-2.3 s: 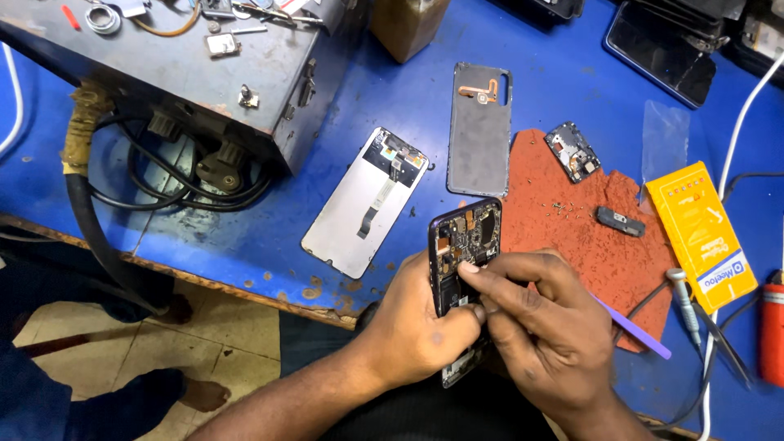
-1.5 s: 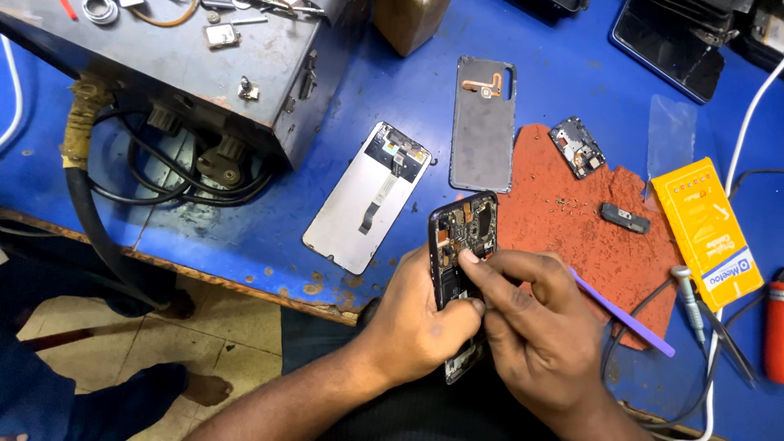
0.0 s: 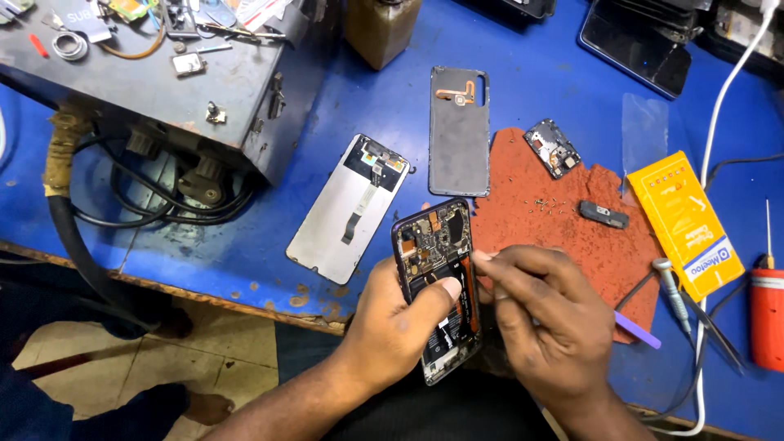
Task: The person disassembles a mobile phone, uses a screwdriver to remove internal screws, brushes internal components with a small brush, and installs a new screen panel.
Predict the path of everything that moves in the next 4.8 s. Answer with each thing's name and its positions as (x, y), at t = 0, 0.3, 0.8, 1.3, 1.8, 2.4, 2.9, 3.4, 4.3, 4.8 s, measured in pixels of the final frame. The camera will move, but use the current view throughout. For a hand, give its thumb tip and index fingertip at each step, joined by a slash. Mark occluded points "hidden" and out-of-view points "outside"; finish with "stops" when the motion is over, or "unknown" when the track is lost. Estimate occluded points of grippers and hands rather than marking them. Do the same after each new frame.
opened smartphone with new screen: (439, 292) (439, 290) (435, 280) (480, 260) (473, 262) (529, 197) (561, 146) stops
left hand: (453, 285)/(473, 273) (452, 288)/(459, 291) (446, 271)/(463, 253) (479, 289)/(446, 184) (467, 255)/(452, 238) (554, 167)/(552, 144) (596, 108)/(595, 92) (594, 110)/(584, 98) stops
right hand: (499, 286)/(485, 257) (487, 287)/(465, 252) (481, 290)/(470, 241) (494, 304)/(507, 272) (505, 306)/(524, 256) (555, 238)/(581, 180) (581, 184)/(614, 132) (578, 191)/(606, 141) stops

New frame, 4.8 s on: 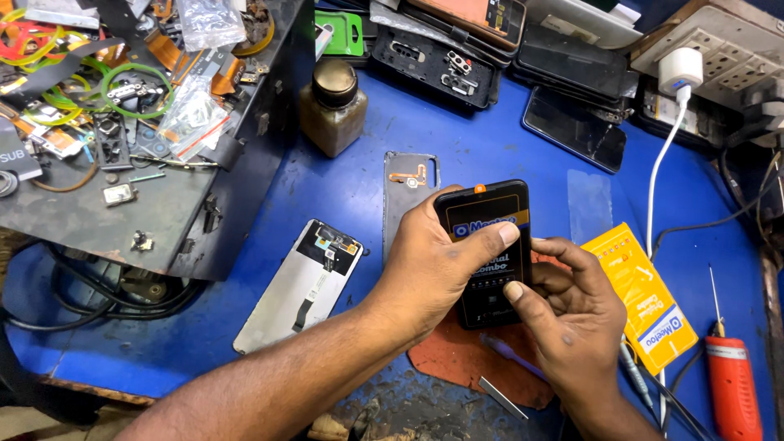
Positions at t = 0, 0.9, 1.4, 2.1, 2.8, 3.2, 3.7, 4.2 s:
opened smartphone with new screen: (490, 255) (487, 257) (485, 258) (478, 221) (527, 243) (544, 249) (552, 250) (553, 254)
left hand: (510, 229)/(501, 212) (510, 233)/(505, 216) (510, 235)/(503, 214) (489, 197)/(478, 171) (511, 229)/(485, 168) (513, 239)/(496, 171) (514, 246)/(505, 189) (521, 248)/(526, 209)
right hand: (514, 289)/(535, 242) (513, 293)/(533, 246) (511, 296)/(533, 248) (512, 290)/(517, 244) (556, 285)/(576, 261) (601, 275)/(610, 247) (617, 268)/(617, 245) (601, 260)/(608, 237)

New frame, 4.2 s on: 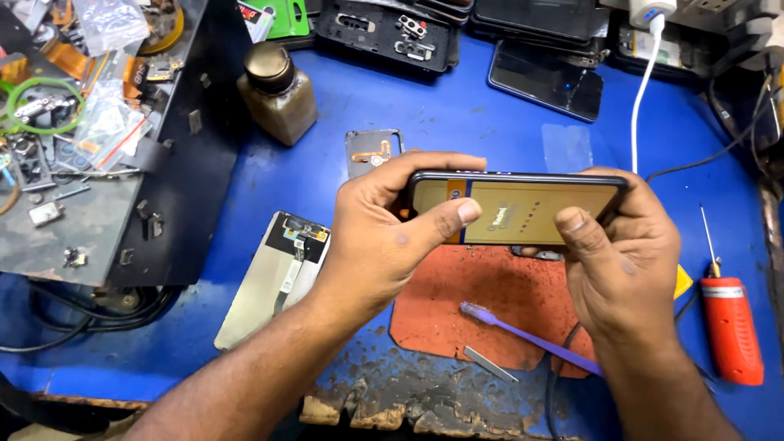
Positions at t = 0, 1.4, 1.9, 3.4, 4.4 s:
opened smartphone with new screen: (514, 209) (531, 211) (479, 211) (339, 318) (446, 354)
purple toothbrush: (534, 339) (534, 339) (534, 339) (623, 302) (633, 287)
thin metal blade: (490, 364) (490, 364) (490, 364) (490, 364) (635, 247)
left hand: (474, 207)/(477, 165) (454, 214)/(458, 87) (438, 158)/(455, 114) (273, 304)/(258, 235) (407, 336)/(395, 281)
right hand: (568, 210)/(577, 184) (555, 243)/(584, 232) (510, 253)/(499, 238) (613, 323)/(620, 305) (596, 294)/(612, 271)

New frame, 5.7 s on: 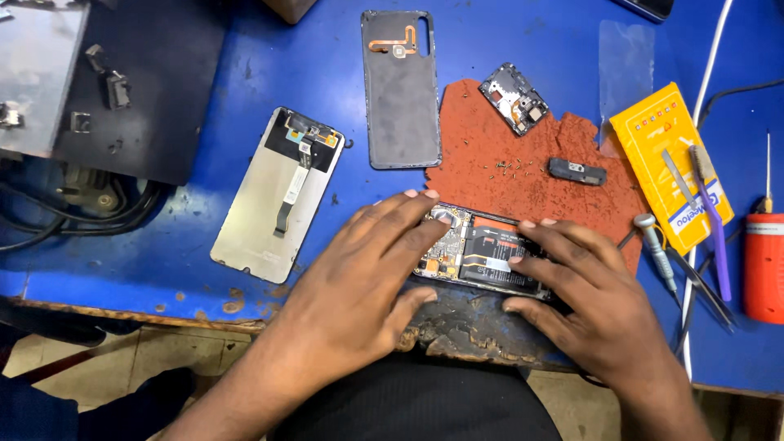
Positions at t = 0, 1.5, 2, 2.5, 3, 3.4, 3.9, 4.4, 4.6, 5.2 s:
opened smartphone with new screen: (480, 252) (497, 236) (486, 236) (485, 254) (487, 243) (483, 262) (481, 252) (453, 262) (450, 254) (481, 283)
left hand: (429, 293)/(437, 221) (459, 233)/(455, 180) (440, 211)/(453, 180) (448, 224)/(459, 194) (447, 292)/(429, 212) (409, 283)/(455, 227) (338, 239)/(341, 203) (445, 272)/(453, 239) (445, 266)/(450, 232) (404, 258)/(444, 217)
right hand: (507, 310)/(517, 254) (537, 269)/(529, 244) (517, 276)/(510, 249) (514, 289)/(505, 247) (499, 297)/(491, 251) (497, 316)/(484, 270) (497, 310)/(484, 267) (478, 315)/(496, 250) (480, 311)/(503, 247) (527, 310)/(521, 296)

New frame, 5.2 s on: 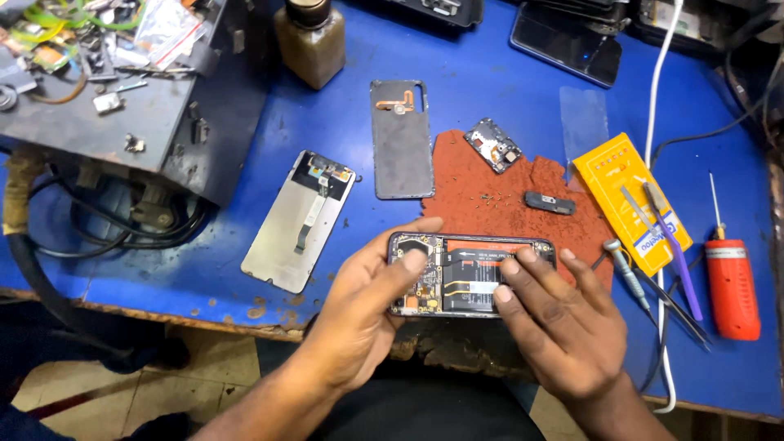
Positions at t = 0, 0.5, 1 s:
opened smartphone with new screen: (470, 277) (484, 277) (494, 259)
left hand: (409, 251)/(439, 227) (448, 256)/(463, 235) (403, 233)/(409, 206)
right hand: (511, 303)/(504, 288) (494, 323)/(504, 278) (505, 309)/(509, 262)

